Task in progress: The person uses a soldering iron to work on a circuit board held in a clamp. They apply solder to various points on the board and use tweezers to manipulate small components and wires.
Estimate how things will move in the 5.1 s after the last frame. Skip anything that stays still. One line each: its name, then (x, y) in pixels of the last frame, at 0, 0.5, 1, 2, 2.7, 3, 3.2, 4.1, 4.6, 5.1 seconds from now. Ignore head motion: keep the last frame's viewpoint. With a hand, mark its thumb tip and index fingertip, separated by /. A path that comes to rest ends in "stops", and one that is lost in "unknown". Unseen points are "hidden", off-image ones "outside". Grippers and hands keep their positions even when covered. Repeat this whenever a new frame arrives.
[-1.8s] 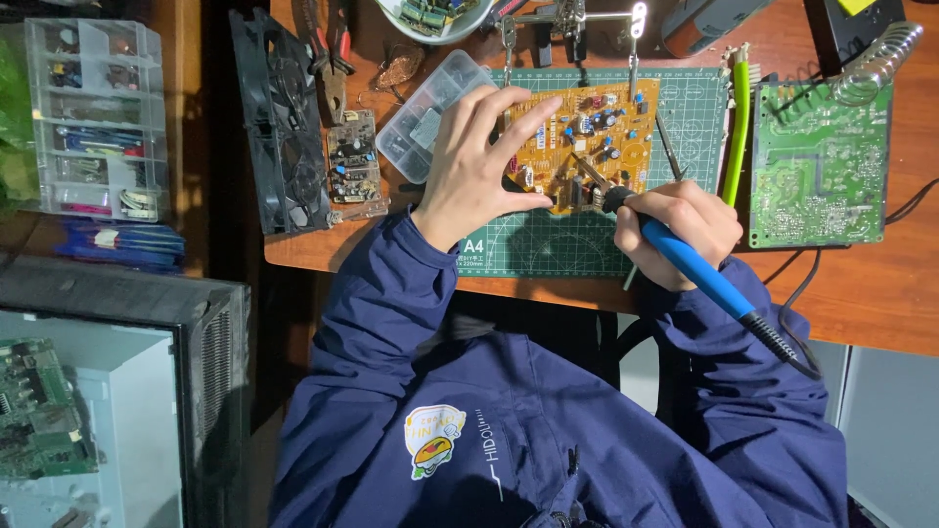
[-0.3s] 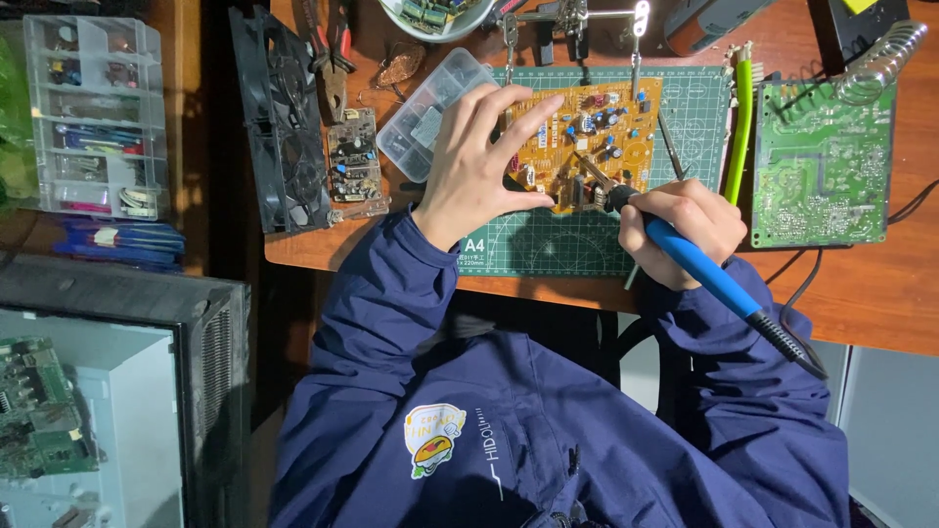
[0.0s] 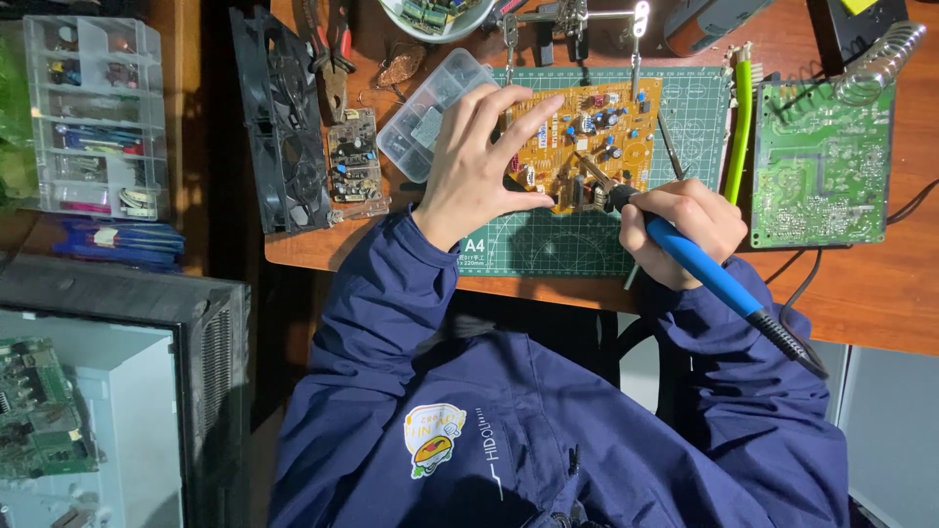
blue soldering iron: (695, 263) (699, 270) (694, 270) (710, 262) (685, 252) (735, 257) (761, 264) (769, 290) (747, 294) (743, 287)
black tweezers: hidden hidden hidden hidden hidden hidden (475, 185) (537, 248) (539, 234) (541, 221)
left hand: (549, 201)/(549, 99) (550, 201)/(549, 99) (550, 202)/(548, 99) (548, 203)/(547, 99) (549, 202)/(544, 96) (505, 153)/(480, 116) (485, 182)/(471, 179) (555, 242)/(573, 228) (569, 243)/(554, 234) (561, 232)/(565, 222)
right hand: (627, 207)/(635, 203) (628, 215)/(634, 212) (625, 213)/(634, 209) (638, 201)/(643, 201) (625, 198)/(631, 196) (696, 215)/(700, 209) (702, 222)/(710, 212) (708, 245)/(702, 240) (684, 244)/(681, 241) (675, 242)/(674, 239)

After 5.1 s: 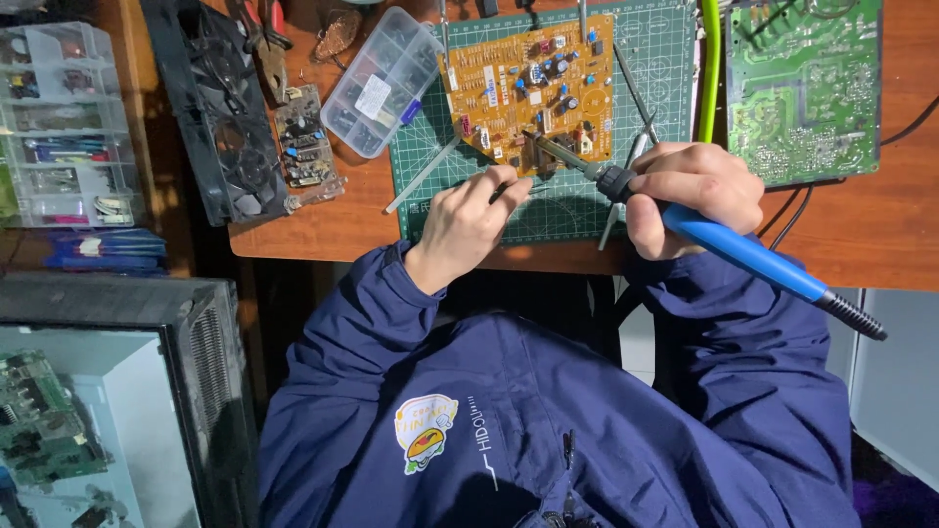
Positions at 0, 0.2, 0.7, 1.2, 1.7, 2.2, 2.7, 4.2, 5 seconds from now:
blue soldering iron: (706, 235) (701, 235) (708, 227) (724, 223) (704, 229) (703, 228) (704, 226) (681, 206) (658, 216)
black tweezers: (503, 188) (506, 192) hidden hidden hidden hidden hidden (486, 113) (488, 113)
left hand: (525, 197)/(529, 186) (523, 198)/(529, 188) (517, 196)/(530, 190) (522, 186)/(503, 206) (520, 193)/(516, 191) (519, 192)/(517, 192) (523, 191)/(512, 200) (480, 111)/(486, 112) (476, 113)/(490, 114)
right hand: (632, 194)/(631, 190) (631, 191)/(629, 188) (639, 186)/(638, 181) (665, 178)/(670, 170) (639, 185)/(645, 180) (636, 184)/(643, 179) (638, 183)/(644, 176) (618, 158)/(628, 153) (596, 167)/(600, 163)

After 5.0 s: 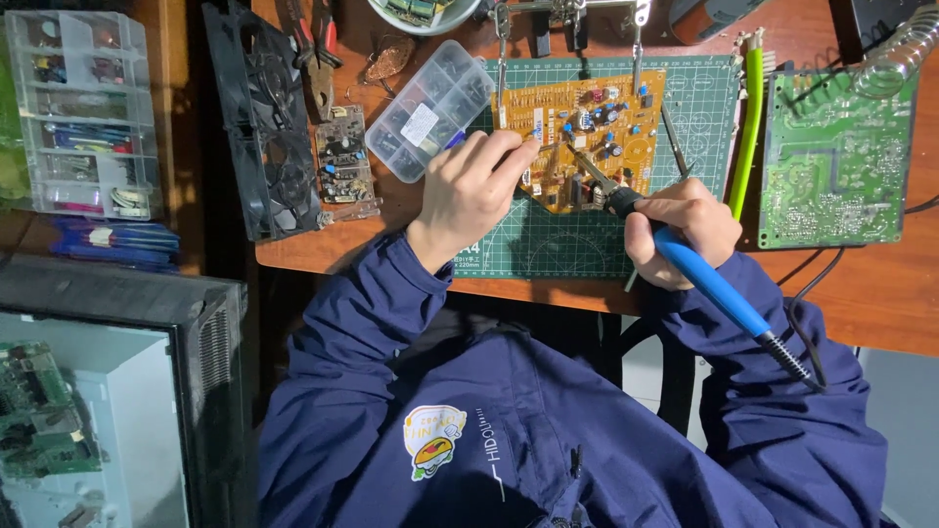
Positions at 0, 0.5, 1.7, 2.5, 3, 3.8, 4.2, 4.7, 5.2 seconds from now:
blue soldering iron: (693, 265) (684, 271) (673, 267) stops
right hand: (635, 211)/(638, 207) (631, 215)/(632, 212) (618, 222)/(618, 207) (617, 217)/(619, 207) stops

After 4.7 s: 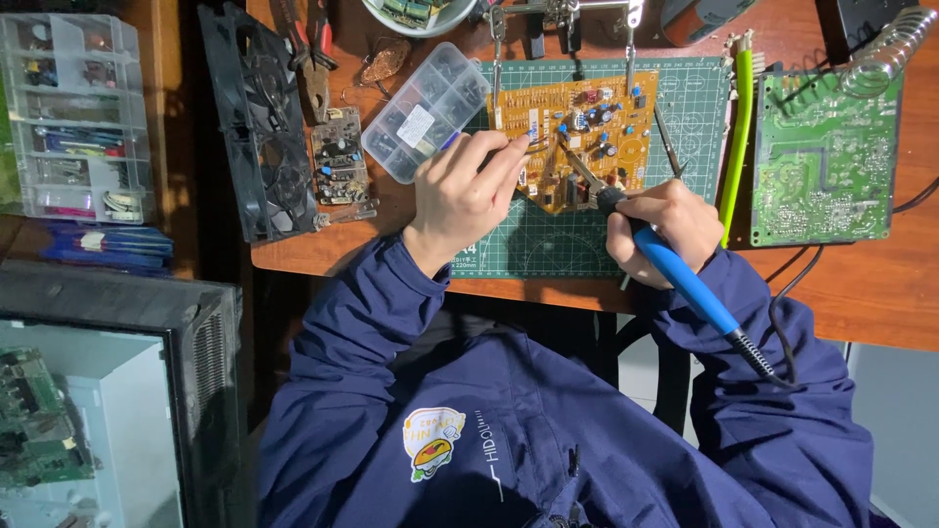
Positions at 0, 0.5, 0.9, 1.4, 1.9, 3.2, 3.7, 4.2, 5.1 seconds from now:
blue soldering iron: (668, 263) (666, 263) (666, 266) (705, 243) (732, 216) (755, 168) (759, 169) (761, 174) (782, 254)
black tweezers: (524, 147) (524, 148) (522, 146) (520, 149) (522, 152) (519, 160) (522, 169) (525, 172) (524, 211)
left hand: (520, 154)/(527, 144) (520, 155)/(528, 143) (517, 152)/(524, 142) (515, 154)/(524, 140) (519, 157)/(520, 140) (517, 164)/(517, 148) (520, 177)/(519, 158) (522, 180)/(518, 160) (547, 225)/(553, 210)
right hand: (613, 215)/(615, 209) (613, 213)/(618, 210) (616, 216)/(620, 212) (652, 189)/(652, 195) (693, 181)/(666, 182) (728, 147)/(712, 157) (725, 147)/(710, 162) (721, 157)/(710, 166) (713, 210)/(729, 210)

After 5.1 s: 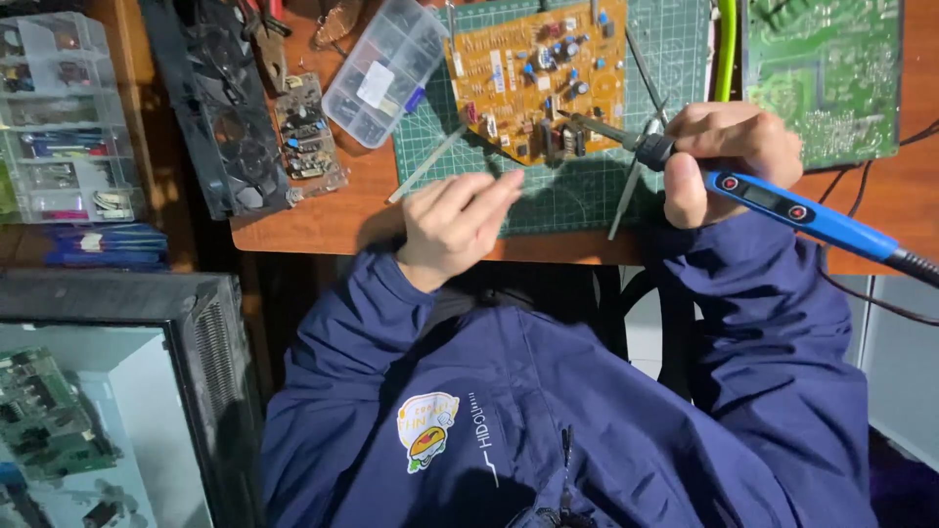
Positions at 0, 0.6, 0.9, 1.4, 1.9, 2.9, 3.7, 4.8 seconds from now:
blue soldering iron: (757, 195) (751, 239) (749, 236) (747, 231) (749, 228) (695, 194) (678, 195) (666, 203)
black tweezers: (496, 182) (502, 206) (499, 202) (500, 201) (502, 201) (478, 113) (482, 111) (474, 111)
left hand: (521, 194)/(523, 178) (525, 204)/(532, 194) (524, 200)/(528, 184) (520, 198)/(528, 184) (522, 198)/(528, 184) (479, 119)/(488, 103) stops
right hand: (680, 156)/(700, 156) (665, 199)/(681, 201) (665, 196)/(681, 197) (663, 191)/(676, 194) (666, 187)/(679, 188) (628, 148)/(637, 145) (618, 157)/(630, 151) (605, 160)/(617, 156)

